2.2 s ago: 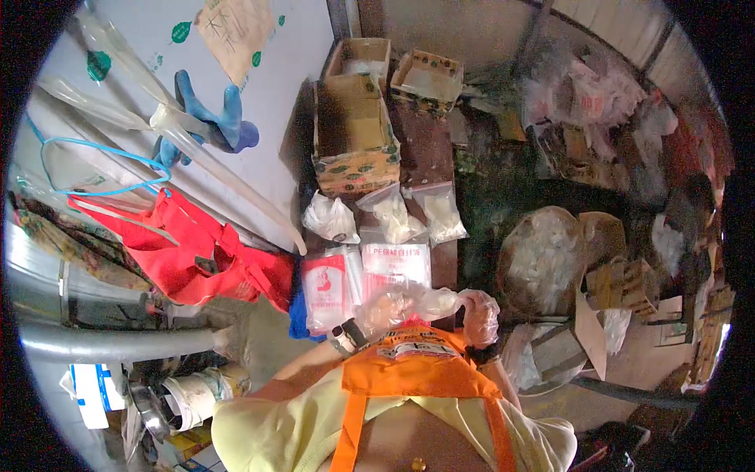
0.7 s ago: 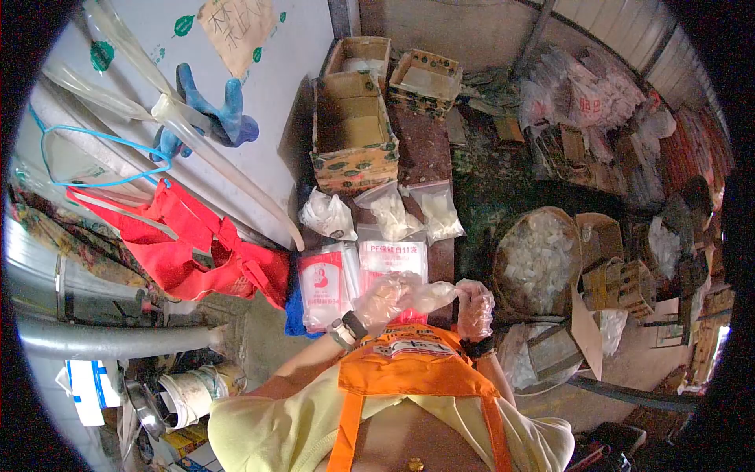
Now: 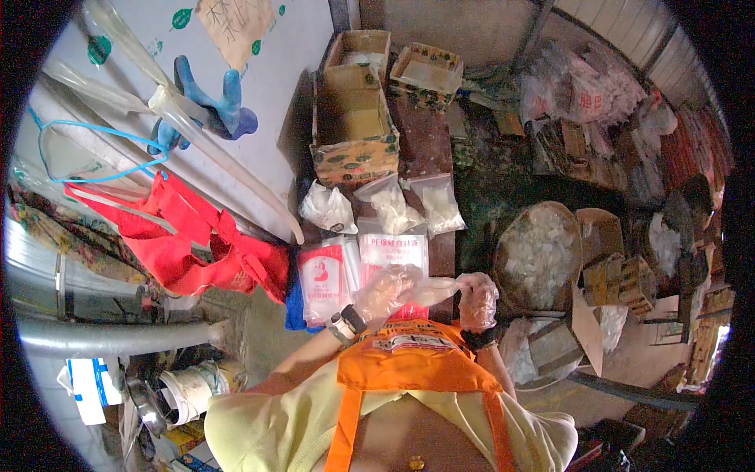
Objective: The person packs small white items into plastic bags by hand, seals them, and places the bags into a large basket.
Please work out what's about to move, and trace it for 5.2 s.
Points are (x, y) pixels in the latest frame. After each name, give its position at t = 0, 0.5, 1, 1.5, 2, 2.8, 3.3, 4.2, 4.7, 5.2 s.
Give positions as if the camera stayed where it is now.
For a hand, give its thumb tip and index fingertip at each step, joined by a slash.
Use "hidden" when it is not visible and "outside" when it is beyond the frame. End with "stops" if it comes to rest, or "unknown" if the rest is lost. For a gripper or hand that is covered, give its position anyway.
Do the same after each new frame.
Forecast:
clear zip bag of white pieces: (434, 290) (433, 292) (433, 292) (432, 291) (428, 290) (425, 289) (428, 283) (402, 260) (406, 264) (423, 275)
clear zip bag of white pieces: (439, 204) (439, 204) (439, 204) (439, 204) (439, 204) (439, 204) (439, 204) (434, 204) (461, 233) (521, 302)
left hand: (409, 298)/(412, 285) (410, 298)/(413, 287) (411, 298)/(417, 287) (411, 294)/(415, 286) (411, 297)/(412, 286) (420, 293)/(421, 287) (408, 281)/(409, 275) (392, 239)/(390, 235) (389, 257)/(393, 240) (420, 274)/(414, 263)
right hand: (463, 286)/(463, 283) (465, 289)/(464, 285) (464, 287)/(462, 285) (459, 289)/(459, 285) (450, 295)/(449, 287) (438, 294)/(434, 285) (459, 275)/(456, 273) (428, 183)/(426, 176) (464, 219)/(471, 210) (523, 296)/(527, 294)

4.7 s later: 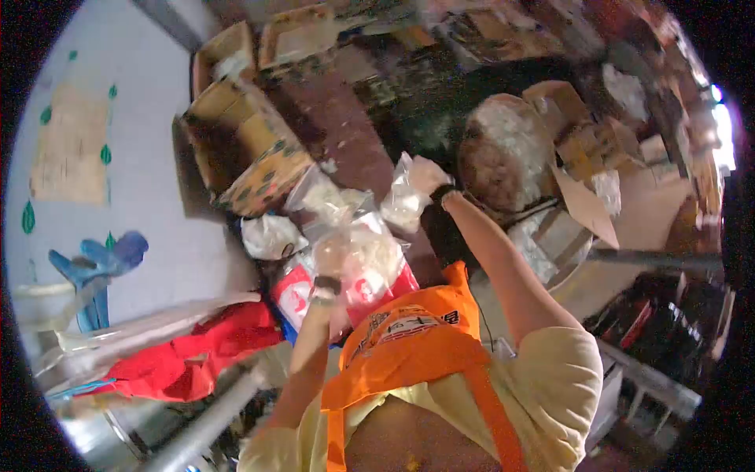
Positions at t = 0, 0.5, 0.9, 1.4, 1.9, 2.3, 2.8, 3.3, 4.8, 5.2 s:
clear zip bag of white pieces: (369, 250) (389, 257) (427, 233) (505, 188) (532, 182) (578, 105) hidden hidden hidden hidden
clear zip bag of white pieces: (405, 198) (505, 227) (575, 124) (607, 102) (607, 102) hidden hidden hidden hidden hidden
left hand: (349, 251)/(345, 233) (386, 259)/(375, 249) (416, 228)/(403, 226) (497, 195)/(495, 186) (535, 170)/(529, 172) (486, 198)/(480, 196) (353, 257)/(342, 240) (331, 198)/(330, 197) (476, 195)/(478, 201) (479, 200)/(480, 205)
right hand: (404, 174)/(408, 161) (506, 215)/(509, 209) (571, 125)/(573, 123) (552, 158)/(539, 137) (545, 178)/(544, 174) (560, 121)/(563, 120) (515, 196)/(512, 188) (531, 213)/(530, 227) (516, 182)/(516, 183) (486, 171)/(481, 171)

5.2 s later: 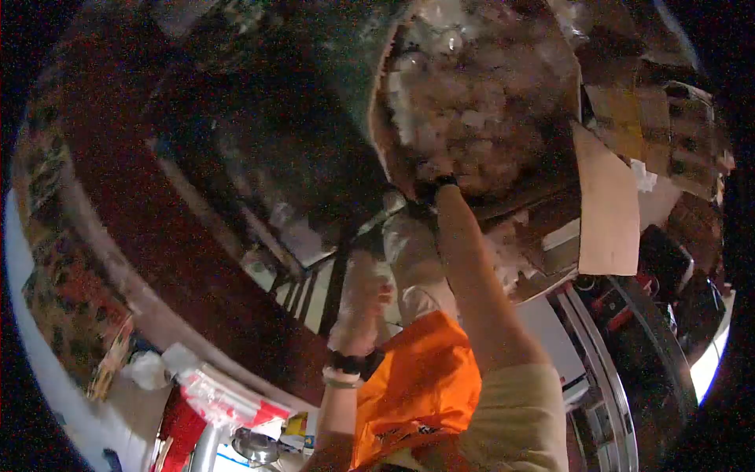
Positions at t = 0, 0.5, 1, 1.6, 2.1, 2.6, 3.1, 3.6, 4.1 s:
clear zip bag of white pieces: hidden hidden (409, 186) (346, 239) (368, 272) (346, 393) (230, 413) (156, 318) (148, 330)
clear zip bag of white pieces: hidden hidden hidden hidden (462, 149) (176, 337) (106, 287) (106, 265) (106, 265)
left hand: (378, 288)/(387, 284) (383, 265)/(392, 264) (398, 221)/(400, 209) (322, 236)/(337, 228) (362, 276)/(379, 262) (354, 391)/(352, 367) (223, 417)/(226, 395) (180, 334)/(166, 332) (322, 342)/(319, 330)
right hand: (438, 139)/(429, 135) (447, 136)/(437, 131) (438, 208)/(426, 202) (473, 98)/(484, 89) (476, 171)/(475, 157) (171, 340)/(167, 336) (95, 306)/(91, 285) (232, 208)/(228, 198) (415, 113)/(417, 108)

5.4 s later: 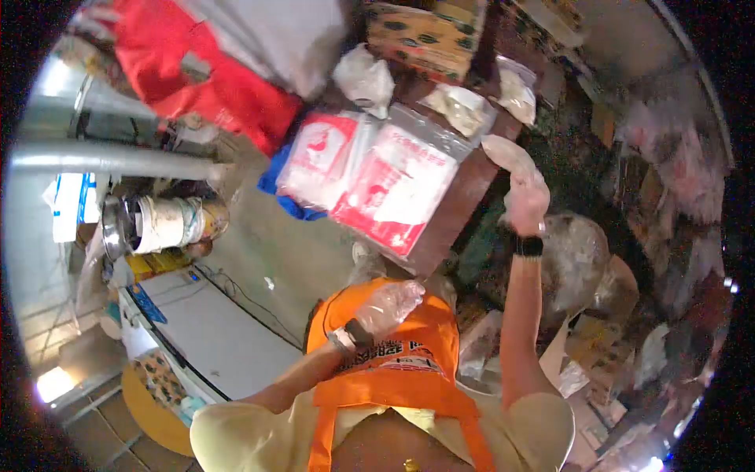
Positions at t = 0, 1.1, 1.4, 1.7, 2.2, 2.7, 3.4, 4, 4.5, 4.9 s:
clear zip bag of white pieces: (507, 156) (466, 159) stops
empty clear plastic bag: hidden hidden hidden hidden hidden hidden hidden hidden (460, 180) (477, 210)
left hand: (417, 306)/(420, 295) (319, 321)/(321, 319) (326, 311)/(328, 309) (327, 305)/(328, 302) (341, 290)/(341, 287) (344, 299)/(342, 295) (422, 350)/(422, 345) (468, 239)/(470, 231) (439, 188)/(437, 182) (435, 173)/(434, 167)
right hand: (514, 185)/(515, 177) (369, 298)/(366, 295) (388, 289)/(382, 282) (406, 287)/(404, 281) (368, 254)/(367, 248) (393, 266)/(394, 263) (445, 315)/(446, 309) (500, 327)/(502, 324) (487, 331)/(488, 332) (486, 323)/(486, 325)

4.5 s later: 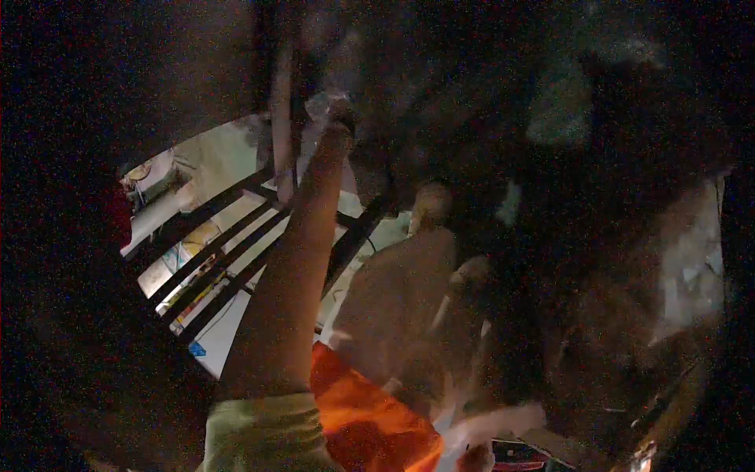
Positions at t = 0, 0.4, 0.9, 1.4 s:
empty clear plastic bag: (327, 106) (349, 192) (398, 371) outside
left hand: (352, 119)/(347, 106) (353, 82)/(348, 73) (381, 168)/(376, 156) outside
right hand: (471, 433)/(477, 429) (482, 408)/(486, 406) (461, 457)/(465, 457) outside

